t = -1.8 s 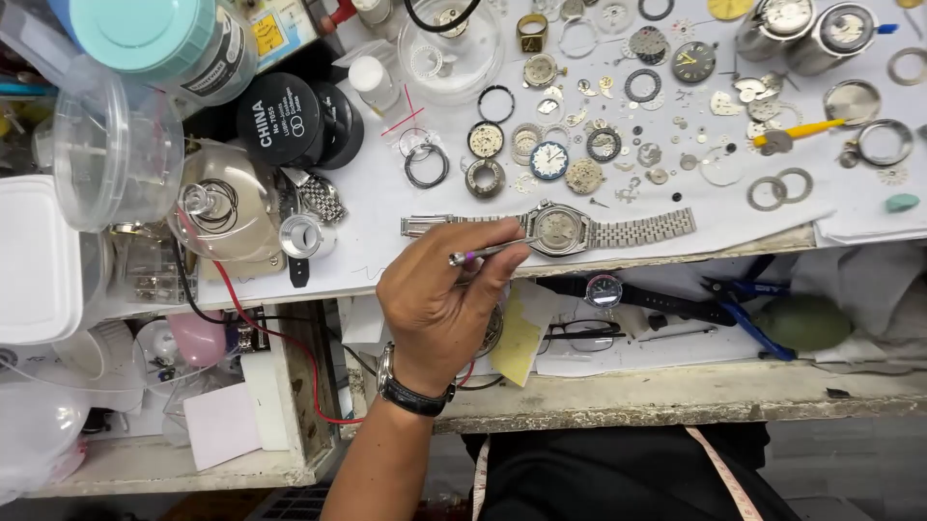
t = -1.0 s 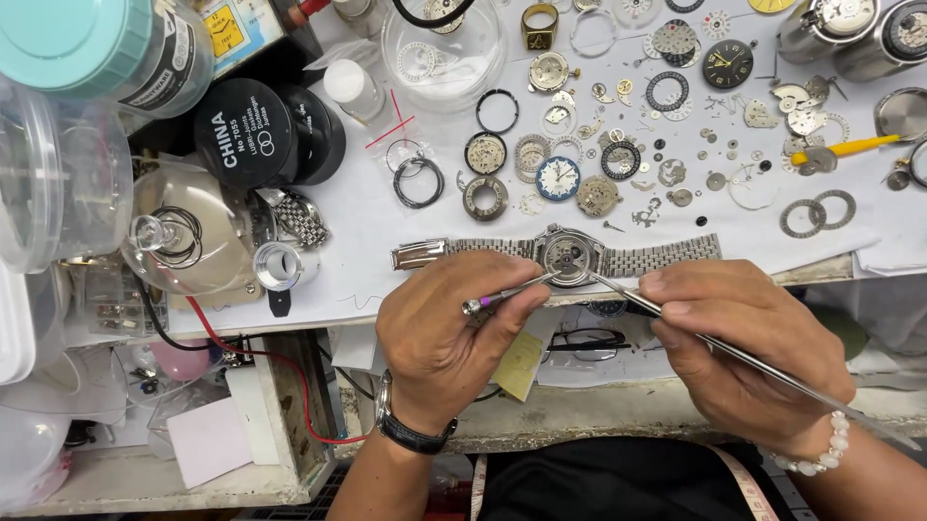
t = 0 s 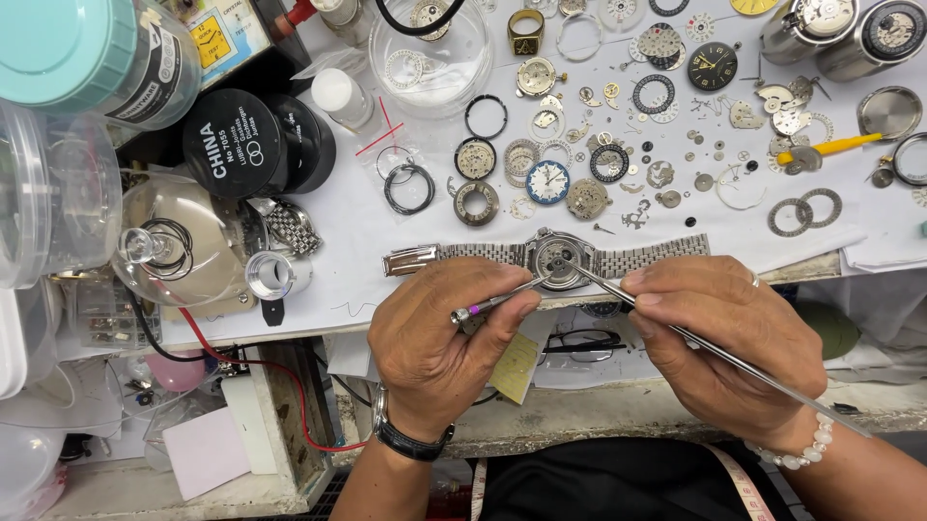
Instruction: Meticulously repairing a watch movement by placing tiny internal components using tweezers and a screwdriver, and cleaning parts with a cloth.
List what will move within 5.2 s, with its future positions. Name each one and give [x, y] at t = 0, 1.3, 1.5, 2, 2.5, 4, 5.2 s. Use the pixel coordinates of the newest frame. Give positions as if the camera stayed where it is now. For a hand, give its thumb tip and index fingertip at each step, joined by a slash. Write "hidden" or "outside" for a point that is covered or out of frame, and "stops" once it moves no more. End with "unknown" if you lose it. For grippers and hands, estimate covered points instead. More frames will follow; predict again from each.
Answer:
small screwdriver with purple band: [497, 300] [499, 288] [497, 289] [497, 290] [484, 294] [440, 319] [498, 294]
long steel tweezers: [720, 352] [738, 362] [735, 369] [729, 365] [698, 385] outside [809, 262]
lump of green cleaning putty: outside outside outside outside outside outside [868, 260]
open-backed steel bracelet watch: [558, 260] [558, 260] [558, 260] [558, 260] [558, 260] [558, 260] [540, 276]
left hand: [533, 295]/[514, 277] [537, 276]/[524, 262] [534, 276]/[522, 264] [536, 274]/[523, 262] [521, 287]/[506, 266] [469, 313]/[482, 297] [552, 301]/[487, 296]
right hand: [637, 308]/[643, 300] [641, 311]/[652, 304] [636, 315]/[643, 307] [639, 315]/[647, 307] [657, 314]/[661, 281] outside [850, 278]/[866, 222]

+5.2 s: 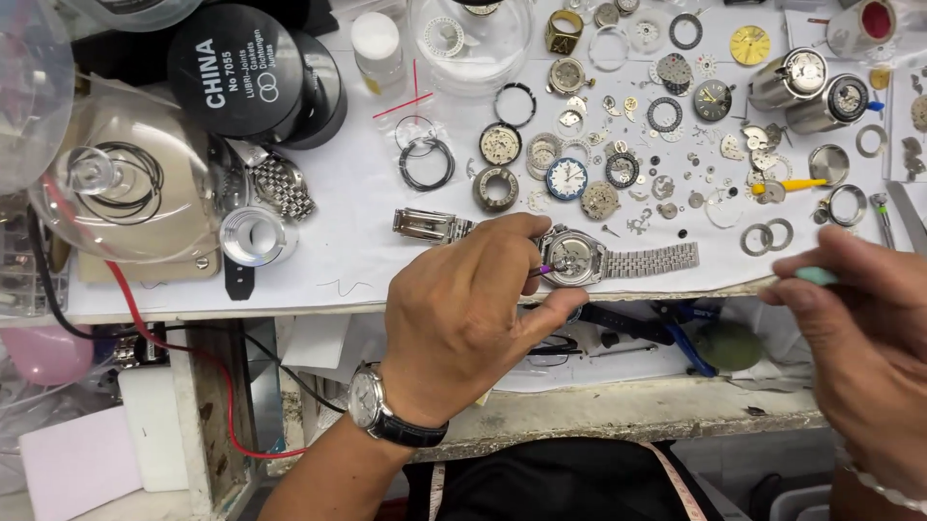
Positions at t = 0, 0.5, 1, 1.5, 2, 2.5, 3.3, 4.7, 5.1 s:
small screwdriver with purple band: [533, 272] [542, 299] stops
lump of green cleaning putty: [815, 275] [729, 264] [625, 251] [593, 251] [583, 280] [587, 279] [592, 279] [588, 261] [600, 274]
left hand: [589, 283]/[521, 273] [599, 288]/[530, 297] [584, 289]/[523, 295] [578, 271]/[520, 298] [582, 283]/[519, 299] [582, 276]/[521, 300] [575, 274]/[527, 295] stops
right hand: [800, 289]/[816, 244] [783, 289]/[762, 293] [638, 262]/[638, 246] [617, 256]/[609, 251] [605, 287]/[599, 278] [610, 286]/[602, 277] [616, 284]/[606, 279] [606, 270]/[606, 258] [616, 282]/[610, 272]

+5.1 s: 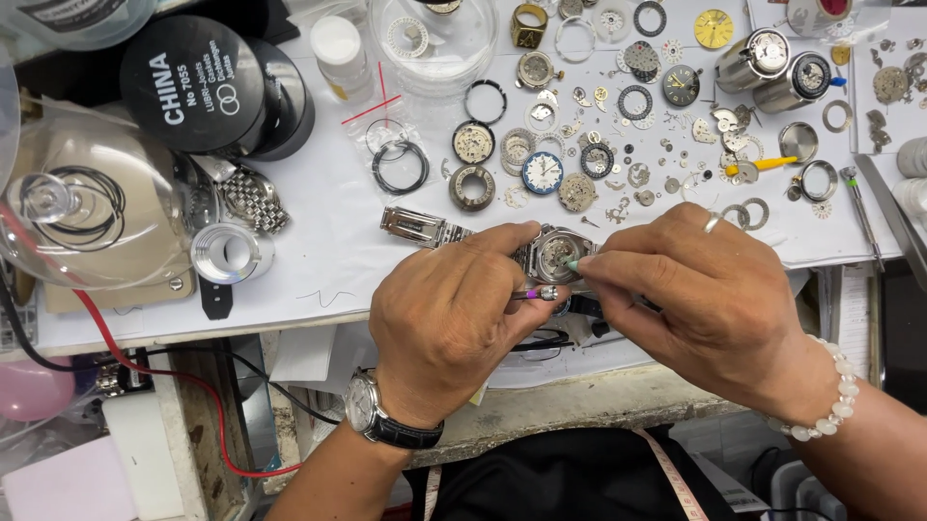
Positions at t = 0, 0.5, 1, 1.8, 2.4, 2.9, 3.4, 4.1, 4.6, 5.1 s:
small screwdriver with purple band: [521, 294] [524, 285] [480, 393] [471, 281] [508, 244] [522, 260] [519, 262] stops
long steel tweezers: [892, 220] [892, 220] [892, 220] [892, 220] [820, 258] [752, 294] [722, 287] [728, 292] stops
lump of green cleaning putty: [574, 265] [610, 252] [645, 239] [808, 211] [794, 219] stops
left hand: [568, 285]/[505, 291] [579, 277]/[510, 287] [537, 352]/[498, 385] [478, 281]/[451, 209] [538, 249]/[531, 230] [546, 259]/[544, 233] stops
right hand: [592, 272]/[585, 262] [594, 258]/[589, 243] [661, 254]/[637, 238] [810, 220]/[821, 218] unknown

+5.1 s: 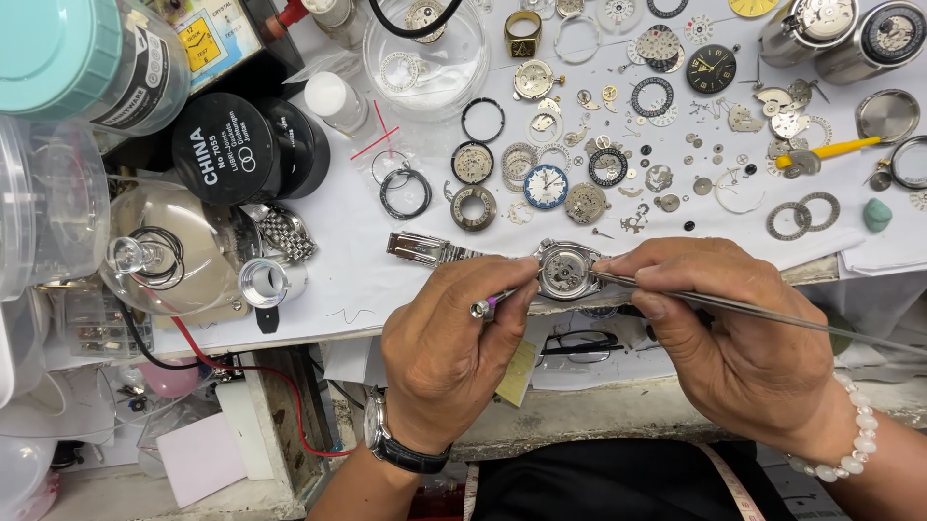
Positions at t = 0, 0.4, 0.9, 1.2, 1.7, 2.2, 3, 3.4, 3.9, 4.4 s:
small screwdriver with purple band: [503, 295] [507, 296] [497, 297] [501, 297] [505, 299] [507, 293] [528, 294] [527, 299] [533, 296] [524, 300]
long steel tweezers: [763, 313] [761, 312] [764, 312] [730, 322] [719, 325] [730, 326] [732, 337] [731, 332] [733, 336] [721, 320]
left hand: [530, 284]/[526, 265] [534, 285]/[530, 269] [528, 285]/[520, 267] [526, 290]/[522, 273] [527, 293]/[527, 276] [535, 290]/[531, 269] [549, 290]/[546, 273] [554, 292]/[546, 272] [553, 290]/[550, 273] [549, 288]/[542, 273]
right hand: [645, 295]/[646, 275] [643, 292]/[646, 275] [650, 293]/[647, 272] [635, 297]/[623, 278] [612, 299]/[607, 276] [617, 306]/[612, 272] [622, 303]/[616, 283] [619, 302]/[617, 279] [621, 302]/[618, 288] [613, 299]/[614, 277]

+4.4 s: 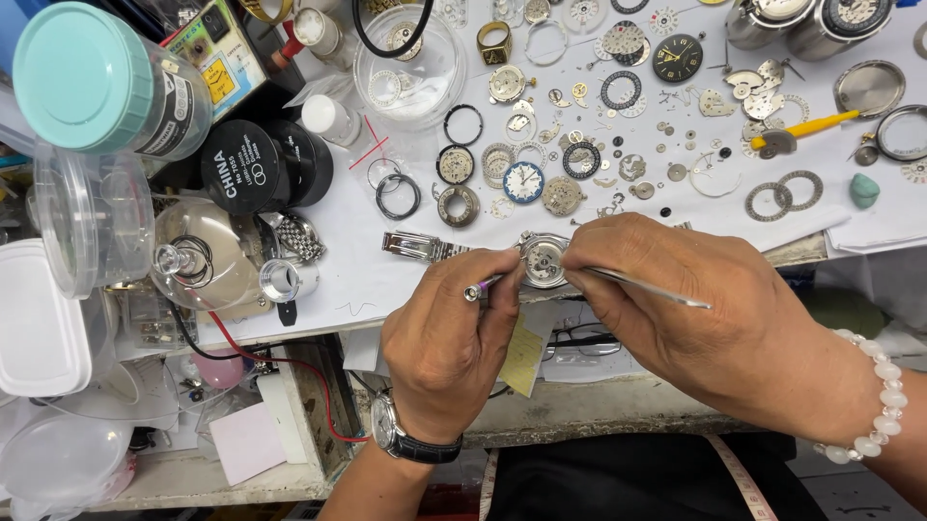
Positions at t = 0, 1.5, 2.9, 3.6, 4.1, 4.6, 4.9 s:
small screwdriver with purple band: [491, 281] [502, 279] [492, 283] [490, 285] [489, 286] [477, 289] [456, 373]
long steel tweezers: [640, 285] [611, 293] [652, 266] [671, 279] [686, 283] [727, 274] [787, 329]
left hand: [515, 270]/[505, 255] [514, 276]/[519, 256] [512, 276]/[507, 264] [510, 274]/[505, 263] [511, 272]/[504, 257] [508, 281]/[496, 260] [492, 358]/[484, 338]
right hand: [576, 278]/[570, 256] [577, 283]/[577, 266] [584, 281]/[574, 257] [583, 299]/[566, 263] [583, 300]/[566, 265] [598, 297]/[582, 268] [717, 332]/[711, 305]

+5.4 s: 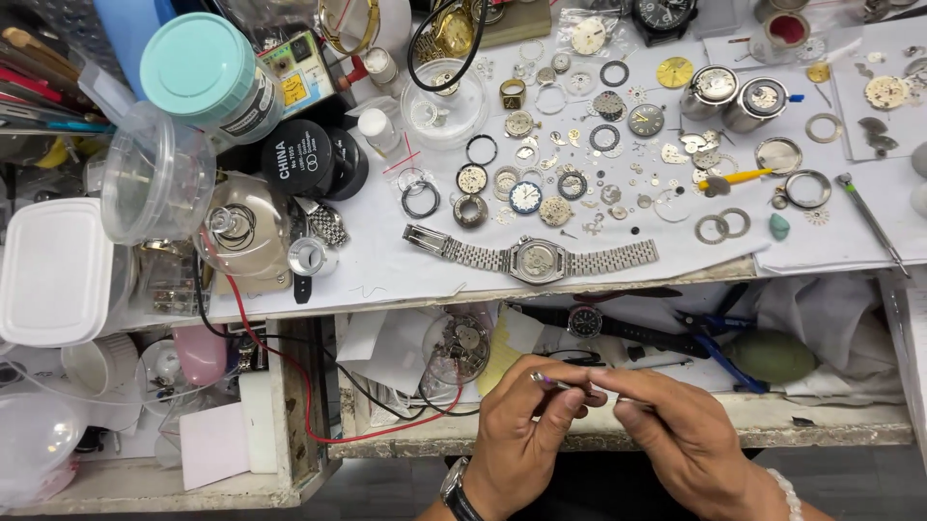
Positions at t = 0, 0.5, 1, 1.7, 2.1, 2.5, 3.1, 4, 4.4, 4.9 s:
small screwdriver with purple band: [562, 385] [568, 392] [560, 382] [591, 381] [610, 380] [609, 400] [428, 271] stops
long steel tweezers: [637, 401] [638, 405] [709, 378] [724, 387] [889, 359] [741, 395] [734, 372] [693, 371] [690, 372] [721, 398]
small zip bag of black gasket rings: [417, 192] [417, 192] [417, 192] [417, 192] [417, 192] [417, 192] [417, 192] [417, 192] [416, 183] [423, 252]
left hand: [572, 392]/[589, 374] [597, 401]/[596, 395] [576, 393]/[568, 395] [706, 400]/[697, 391] [632, 391]/[628, 363] [608, 400]/[617, 377] [404, 259]/[411, 261] [409, 203]/[372, 199] [426, 196]/[388, 164] [424, 262]/[354, 227]
right hand: [622, 411]/[597, 374] [613, 411]/[617, 404] [676, 380]/[654, 353] [702, 392]/[679, 359] [852, 349]/[881, 328] [664, 420]/[685, 373] [688, 399]/[692, 344] [668, 406]/[657, 365] [662, 406]/[654, 366] [682, 394]/[678, 363]

